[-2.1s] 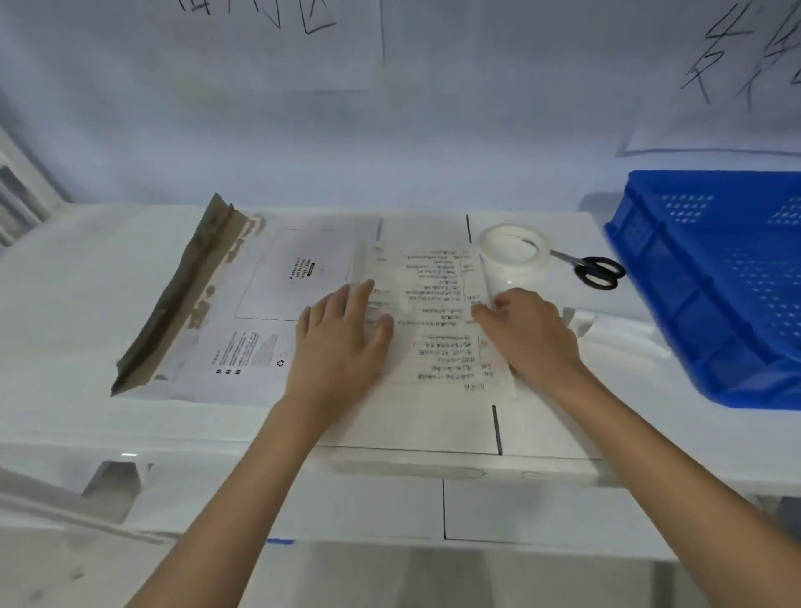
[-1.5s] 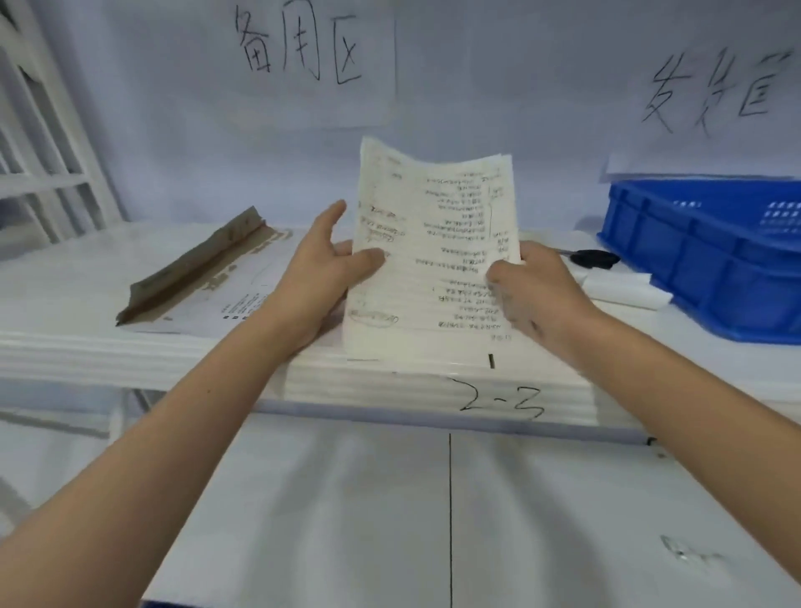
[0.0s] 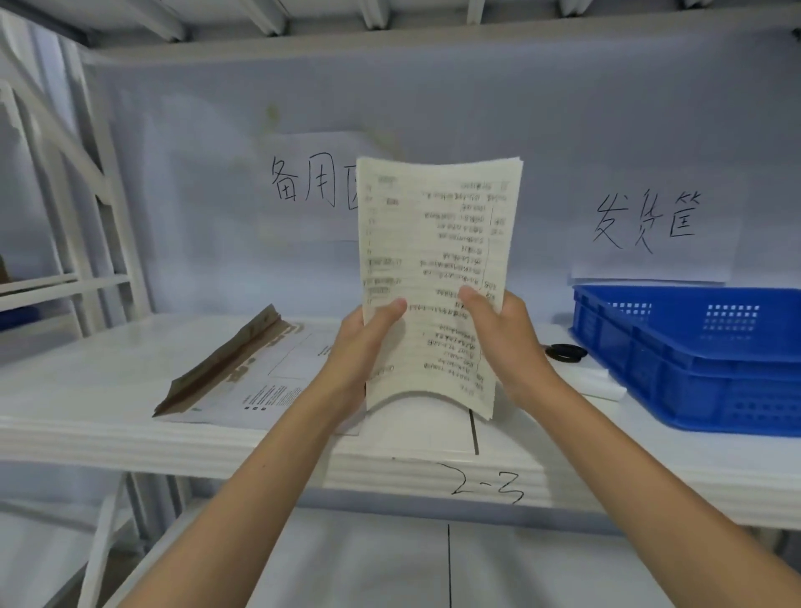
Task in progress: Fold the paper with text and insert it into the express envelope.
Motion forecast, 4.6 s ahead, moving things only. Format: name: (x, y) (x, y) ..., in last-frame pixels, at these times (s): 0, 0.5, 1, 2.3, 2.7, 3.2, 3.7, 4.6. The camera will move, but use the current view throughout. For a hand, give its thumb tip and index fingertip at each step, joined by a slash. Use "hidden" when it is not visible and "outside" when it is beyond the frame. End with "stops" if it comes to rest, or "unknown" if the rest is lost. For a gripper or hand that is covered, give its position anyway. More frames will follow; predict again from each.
paper with handwritten text: (434, 282) (430, 295) (452, 321) (402, 319) (430, 379) (453, 274) (436, 298) (510, 259)
white express envelope: (263, 374) (263, 374) (263, 374) (263, 374) (263, 374) (263, 374) (263, 374) (329, 390)
left hand: (406, 304)/(415, 297) (413, 343)/(418, 339) (411, 363)/(409, 353) (370, 334)/(365, 314) (378, 353)/(392, 332) (402, 343)/(418, 335) (408, 365)/(420, 356) (354, 376)/(342, 379)
right hand: (463, 283)/(445, 278) (462, 312)/(447, 315) (497, 279)/(489, 274) (523, 313)/(542, 308) (491, 328)/(476, 348) (491, 273)/(483, 265) (469, 296)/(453, 301) (531, 275)/(518, 272)

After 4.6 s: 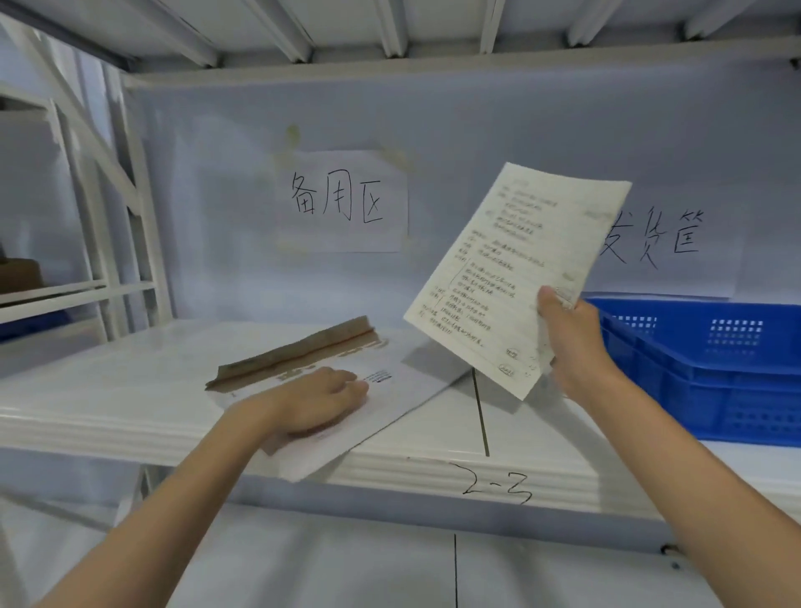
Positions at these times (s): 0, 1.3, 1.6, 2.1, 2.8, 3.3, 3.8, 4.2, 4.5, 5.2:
paper with handwritten text: (519, 273) (451, 338) (449, 330) (455, 310) (432, 322) (429, 357) (426, 384) (420, 389) (427, 392) (422, 402)
white express envelope: (344, 395) (353, 464) (353, 466) (352, 466) (353, 468) (347, 475) (358, 471) (349, 471) stops
left hand: (371, 381)/(358, 384) (388, 423)/(370, 394) (389, 416)/(371, 383) (388, 415)/(378, 381) (388, 411)/(373, 383) (387, 404)/(378, 382) (352, 378)/(313, 380) (317, 410)/(313, 380) (322, 407)/(319, 376) (310, 384)/(317, 370)
right hand: (539, 288)/(527, 286) (482, 345)/(467, 343) (473, 342)/(460, 341) (478, 329)/(464, 328) (464, 331)/(449, 335) (448, 343)/(448, 357) (425, 387)/(433, 381) (427, 367)/(431, 357) (418, 382)/(425, 381) (415, 385)/(413, 389)

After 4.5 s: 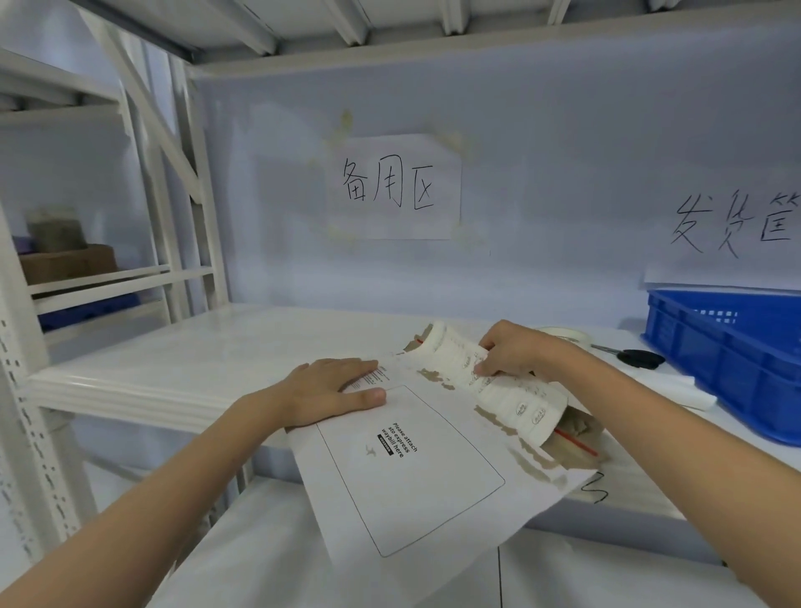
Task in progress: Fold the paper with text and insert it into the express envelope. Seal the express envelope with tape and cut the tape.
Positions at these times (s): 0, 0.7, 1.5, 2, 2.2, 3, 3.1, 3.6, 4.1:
white express envelope: (413, 451) (415, 456) (417, 451) (444, 445) (455, 431) (488, 418) (489, 416) (495, 433) (519, 430)
roll of white tape: (566, 336) (566, 336) (566, 336) (566, 336) (566, 336) (566, 336) (566, 336) (554, 334) (559, 315)
left hand: (385, 392)/(375, 362) (374, 369)/(375, 356) (360, 343)/(367, 353) (398, 386)/(363, 367) (409, 388)/(354, 378) (423, 367)/(403, 322) (425, 363)/(401, 330) (418, 376)/(418, 379) (444, 377)/(443, 366)
right hand: (477, 372)/(483, 371) (474, 375)/(471, 379) (450, 381)/(442, 388) (460, 359)/(452, 360) (496, 364)/(483, 365) (577, 352)/(553, 340) (578, 340)/(568, 329) (575, 339)/(582, 341) (586, 298)/(596, 309)

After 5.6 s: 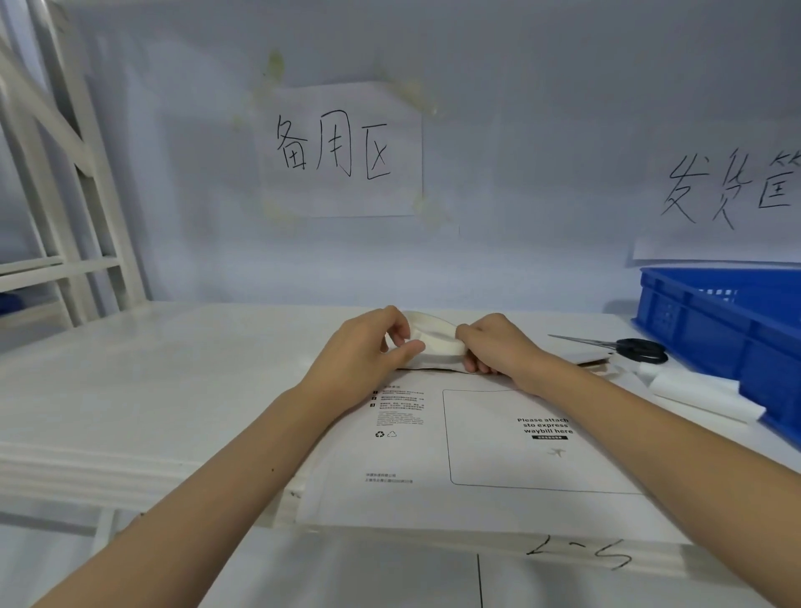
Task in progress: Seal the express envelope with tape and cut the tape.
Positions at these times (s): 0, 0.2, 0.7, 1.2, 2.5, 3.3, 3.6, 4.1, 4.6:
roll of white tape: (432, 336) (431, 339) (432, 340) (437, 332) (428, 315) (427, 324) (435, 331) stops
left hand: (419, 342)/(406, 341) (421, 344)/(401, 352) (414, 341)/(406, 352) (396, 336)/(392, 347) (381, 342)/(378, 325) (380, 343)/(365, 337) (367, 350)/(355, 339) (360, 360)/(361, 367) (363, 359)/(368, 362)
right hand: (464, 335)/(470, 365) (462, 336)/(468, 365) (459, 334)/(458, 350) (463, 332)/(463, 338) (455, 302)/(454, 298) (456, 317)/(458, 330) (462, 318)/(462, 325) (452, 346)/(458, 334) (454, 315)/(454, 326)

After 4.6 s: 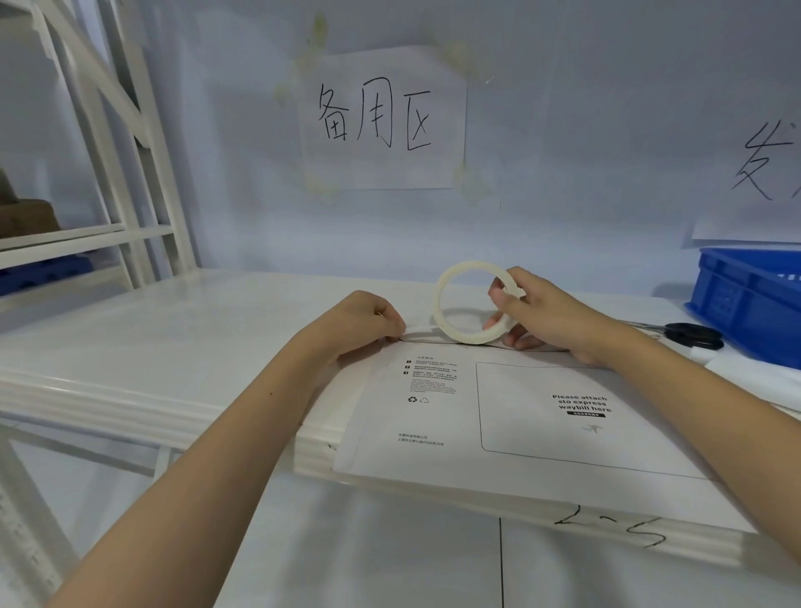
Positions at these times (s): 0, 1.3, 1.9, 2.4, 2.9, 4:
white express envelope: (536, 414) (536, 414) (536, 414) (538, 413) (537, 413) (518, 410)
roll of white tape: (476, 302) (479, 304) (478, 305) (478, 306) (476, 306) (496, 308)
left hand: (398, 329)/(402, 333) (401, 332)/(400, 322) (397, 334)/(400, 316) (426, 324)/(403, 327) (427, 328)/(402, 325) (405, 338)/(371, 300)
right hand: (491, 289)/(491, 301) (497, 282)/(487, 284) (489, 290)/(481, 280) (485, 311)/(486, 297) (511, 299)/(495, 302) (501, 292)/(498, 307)

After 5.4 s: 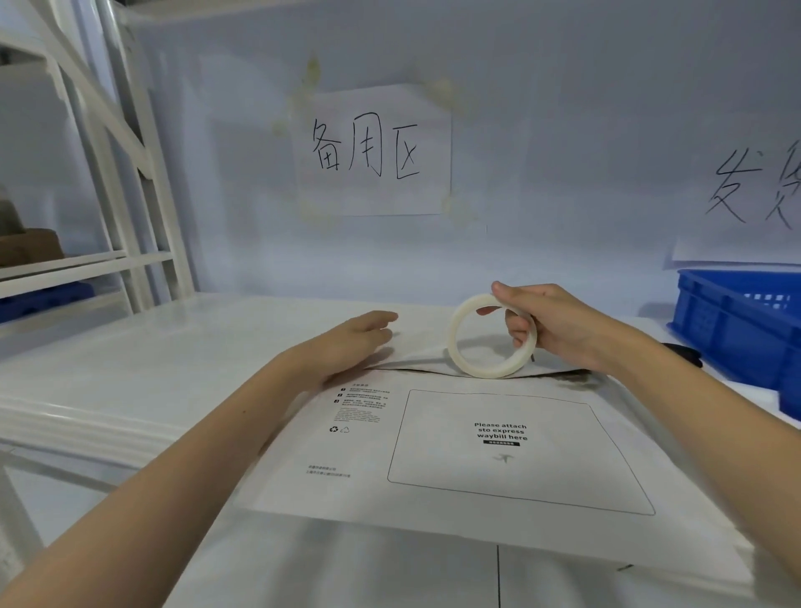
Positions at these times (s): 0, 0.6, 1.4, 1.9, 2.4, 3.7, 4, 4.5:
white express envelope: (476, 441) (473, 440) (450, 436) (441, 436) (442, 432) (384, 424) (385, 426) (368, 423)
roll of white tape: (491, 336) (484, 335) (514, 338) (511, 337) (508, 336) (514, 343) stops
left hand: (387, 339)/(402, 321) (410, 353)/(407, 333) (395, 354)/(402, 331) (393, 343)/(418, 322) (424, 348)/(418, 327) (402, 341)/(414, 322) (417, 351)/(419, 329) (403, 351)/(408, 329)
right hand: (491, 285)/(477, 317) (490, 278)/(508, 322) (498, 293)/(503, 321) (502, 288)/(496, 328) (517, 284)/(525, 332) (505, 292)/(524, 332) (506, 293)/(511, 330) (513, 296)/(526, 335)

